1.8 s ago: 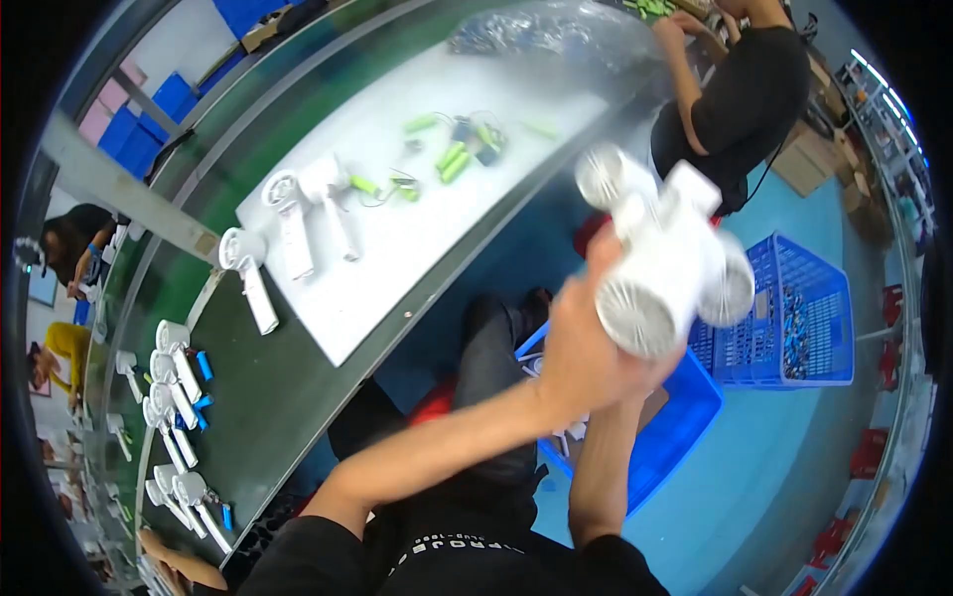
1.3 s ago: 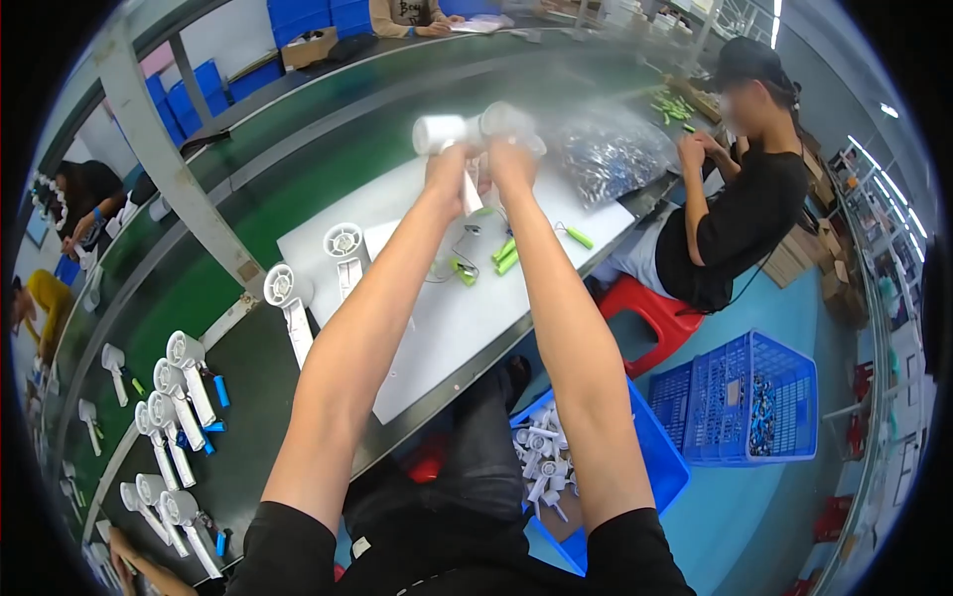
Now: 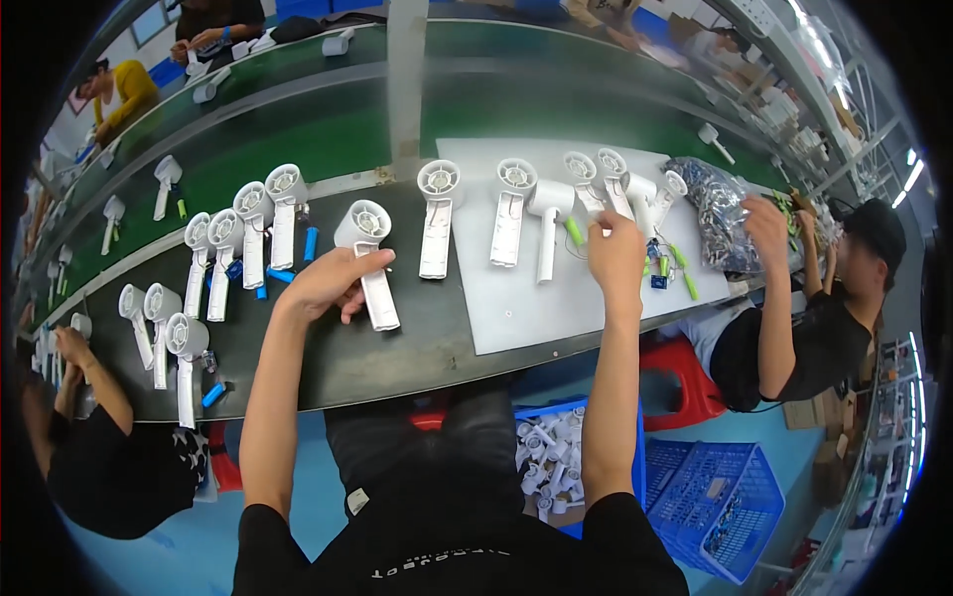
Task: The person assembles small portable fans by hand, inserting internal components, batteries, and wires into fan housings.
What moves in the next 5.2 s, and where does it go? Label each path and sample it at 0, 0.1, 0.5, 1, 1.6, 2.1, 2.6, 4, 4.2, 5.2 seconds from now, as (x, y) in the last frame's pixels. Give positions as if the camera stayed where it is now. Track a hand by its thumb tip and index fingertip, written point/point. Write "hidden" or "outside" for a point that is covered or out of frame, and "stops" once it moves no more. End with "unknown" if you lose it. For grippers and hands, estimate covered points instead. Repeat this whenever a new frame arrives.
white fan housing: (369, 256) (367, 255) (367, 272) (360, 276) (365, 275) (369, 277) (368, 281) (375, 284) stops
circuit board with green battery: hidden hidden (636, 273) (625, 269) (561, 288) (397, 264) (390, 282) stops
left hand: (389, 257)/(371, 289) (386, 263)/(368, 287) (379, 285)/(356, 304) (334, 271)/(326, 283) (359, 301)/(360, 287) (373, 274)/(360, 244) (371, 279)/(365, 268) (380, 271)/(369, 266) stops
right hand: (598, 225)/(598, 221) (601, 233)/(607, 227) (624, 268)/(633, 268) (621, 267)/(637, 263) (597, 284)/(588, 259) (412, 255)/(406, 249) (390, 256)/(386, 276) (396, 277)/(398, 262) stops

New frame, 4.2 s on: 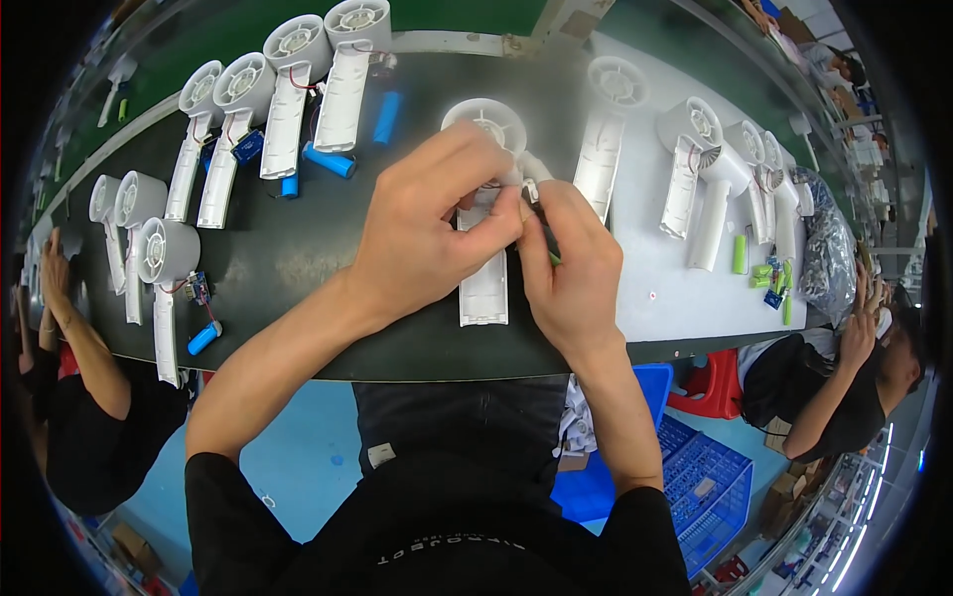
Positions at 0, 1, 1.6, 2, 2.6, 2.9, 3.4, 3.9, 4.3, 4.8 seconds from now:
white fan housing: (484, 206) (494, 210) (491, 189) outside outside stops
white fan housing: (606, 131) (606, 131) (606, 131) (606, 131) (606, 131) (565, 118) (515, 209) (531, 210) stops
circuit board with green battery: (538, 212) (541, 213) (550, 202) (395, 36) (385, 5) outside stops
circuit board with green battery: hidden hidden hidden hidden (773, 255) (779, 252) (755, 302) (634, 252) (618, 221) (584, 209)
left hand: (508, 196)/(497, 184) (513, 194)/(504, 186) (473, 158)/(495, 72) outside (595, 83)/(560, 63) (599, 104)/(621, 62) (539, 175)/(533, 112) (517, 255)/(528, 233) (540, 227)/(530, 208) (547, 210)/(551, 196)
right hand: (517, 206)/(528, 183) (520, 208)/(536, 180) (529, 205)/(543, 173) (691, 235)/(699, 228) (775, 257)/(776, 268) (775, 261)/(780, 264) (793, 294)/(787, 266) (640, 256)/(643, 231) (618, 229)/(633, 195) (582, 205)/(585, 182)

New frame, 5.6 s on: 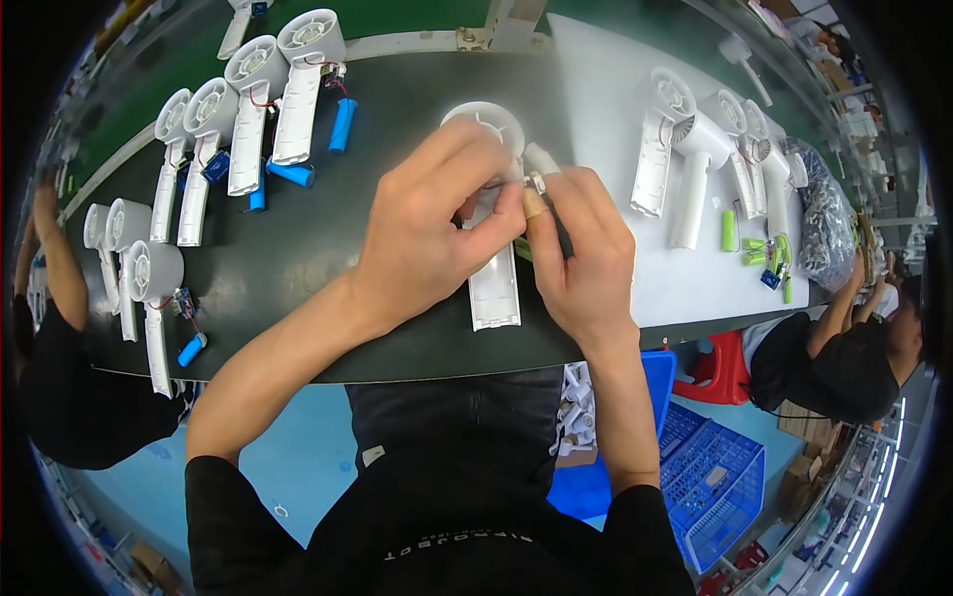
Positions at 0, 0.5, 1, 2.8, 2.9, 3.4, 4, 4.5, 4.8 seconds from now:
white fan housing: (488, 212) (486, 214) (501, 220) outside stops
white fan housing: (660, 137) (660, 137) (660, 137) (660, 137) (660, 137) (629, 130) (483, 201) stops
circuit board with green battery: (532, 203) (528, 207) (536, 202) hidden hidden outside stops
circuit board with green battery: hidden hidden hidden (777, 248) (779, 252) (800, 234) (692, 239) (568, 222) (536, 243)
left hand: (511, 193)/(501, 179) (511, 196)/(503, 187) (507, 199)/(508, 180) (382, 49)/(382, 36) (476, 72)/(469, 57) (650, 112)/(638, 50) (497, 174)/(499, 96) (483, 220)/(486, 200) (447, 199)/(473, 177)
right hand: (525, 200)/(535, 180) (522, 207)/(529, 189) (530, 211)/(537, 186) (789, 239)/(796, 230) (787, 237)/(796, 225) (805, 232)/(815, 223) (709, 251)/(715, 218) (583, 196)/(565, 178) (508, 243)/(517, 225)

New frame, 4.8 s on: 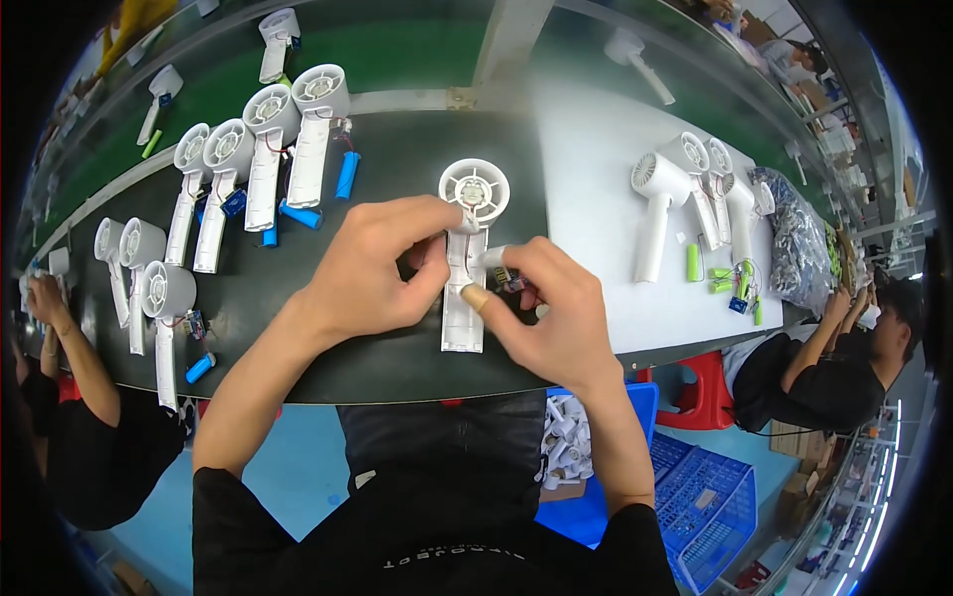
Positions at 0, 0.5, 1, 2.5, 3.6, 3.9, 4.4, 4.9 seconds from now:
white fan housing: (468, 250) (473, 254) (468, 254) (485, 259) (395, 93) (345, 42) (288, 41) (288, 41)
white fan housing: (636, 63) (636, 63) (636, 63) (636, 63) (636, 63) (636, 63) (559, 35) outside
circuit board with green battery: (512, 282) (530, 275) (518, 267) (523, 247) (419, 158) (363, 77) (326, 72) (287, 70)
left hand: (437, 245)/(460, 227) (479, 264)/(486, 247) (475, 256)/(472, 245) (495, 249)/(485, 230) (376, 67)/(392, 18) (343, 18)/outside (504, 19)/outside outside
right hand: (489, 282)/(496, 266) (514, 237)/(504, 257) (502, 249)/(495, 254) (508, 253)/(518, 239) (572, 250)/(591, 201) (647, 289)/(657, 272) (751, 302)/(751, 305) (733, 265)/(737, 252)

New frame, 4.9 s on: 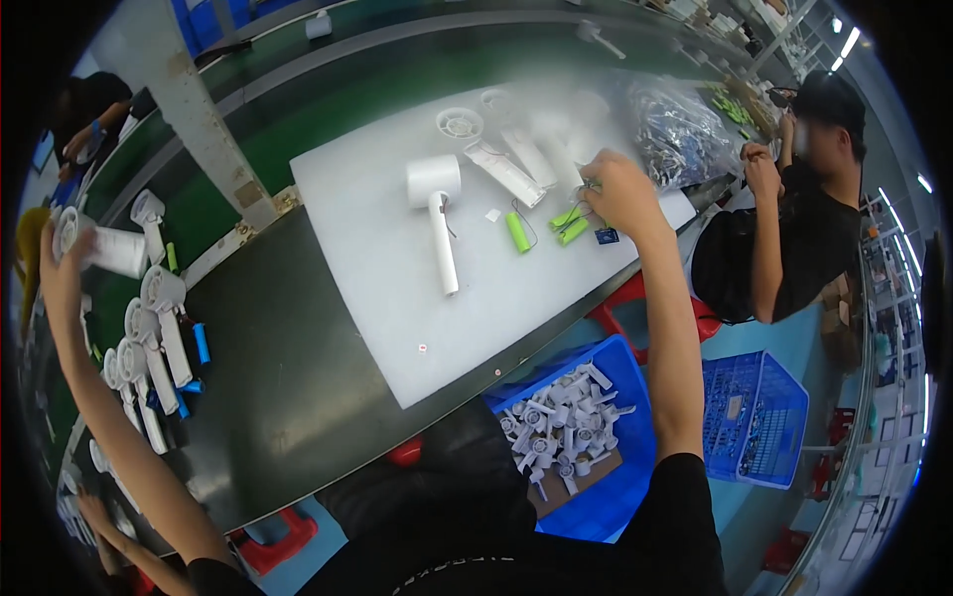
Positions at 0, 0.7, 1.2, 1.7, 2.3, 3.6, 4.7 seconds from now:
white fan housing: (98, 244) (294, 371) (310, 358) (296, 365) (313, 360) (304, 364) (304, 366)
circuit board with green battery: (587, 191) (543, 226) (488, 271) (393, 370) (361, 351) (342, 350) (341, 342)
left hand: (89, 231)/(68, 216) (300, 347)/(270, 283) (295, 387)/(296, 371) (275, 365)/(277, 354) (314, 378)/(306, 361) (314, 355)/(299, 348) (314, 350)/(301, 350)
right hand: (591, 195)/(590, 178) (612, 190)/(627, 163) (472, 271)/(487, 241) (346, 371)/(350, 354) (323, 360)/(329, 359) (330, 349)/(327, 332) (335, 353)/(327, 338)

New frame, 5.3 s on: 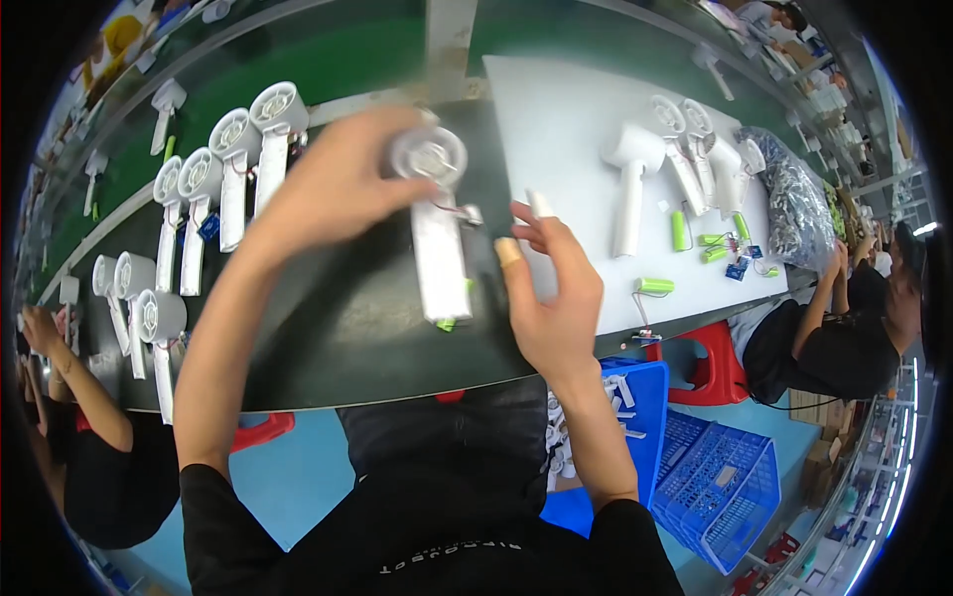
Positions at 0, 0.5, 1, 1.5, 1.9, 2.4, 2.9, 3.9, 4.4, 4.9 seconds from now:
white fan housing: (435, 218) (306, 48) (267, 50) stops
white fan housing: (633, 179) (633, 179) (633, 179) (600, 183) (453, 255) (458, 260) (466, 263) stops
circuit board with green battery: (466, 250) (322, 71) (303, 73) (278, 76) stops
circuit board with green battery: (649, 310) (649, 310) (655, 310) (689, 307) (643, 300) (544, 303) (526, 288) (501, 275) stops
left hand: (414, 184)/(416, 118) (301, 28)/(301, 3) (419, 103)/(403, 114) (620, 168)/(622, 106) (445, 238)/(471, 163) (436, 288)/(465, 261) (477, 286)/(481, 267) (483, 268)/(475, 250) (483, 261)/(478, 247) (479, 259)/(478, 245)
right hand: (515, 248)/(529, 217) (695, 269)/(701, 264) (638, 349)/(656, 330) (672, 330)/(680, 296) (637, 292)/(642, 257) (515, 303)/(524, 277) (513, 255)/(514, 274) (499, 265)/(512, 247) (497, 267)/(510, 250) (495, 265)/(505, 253)

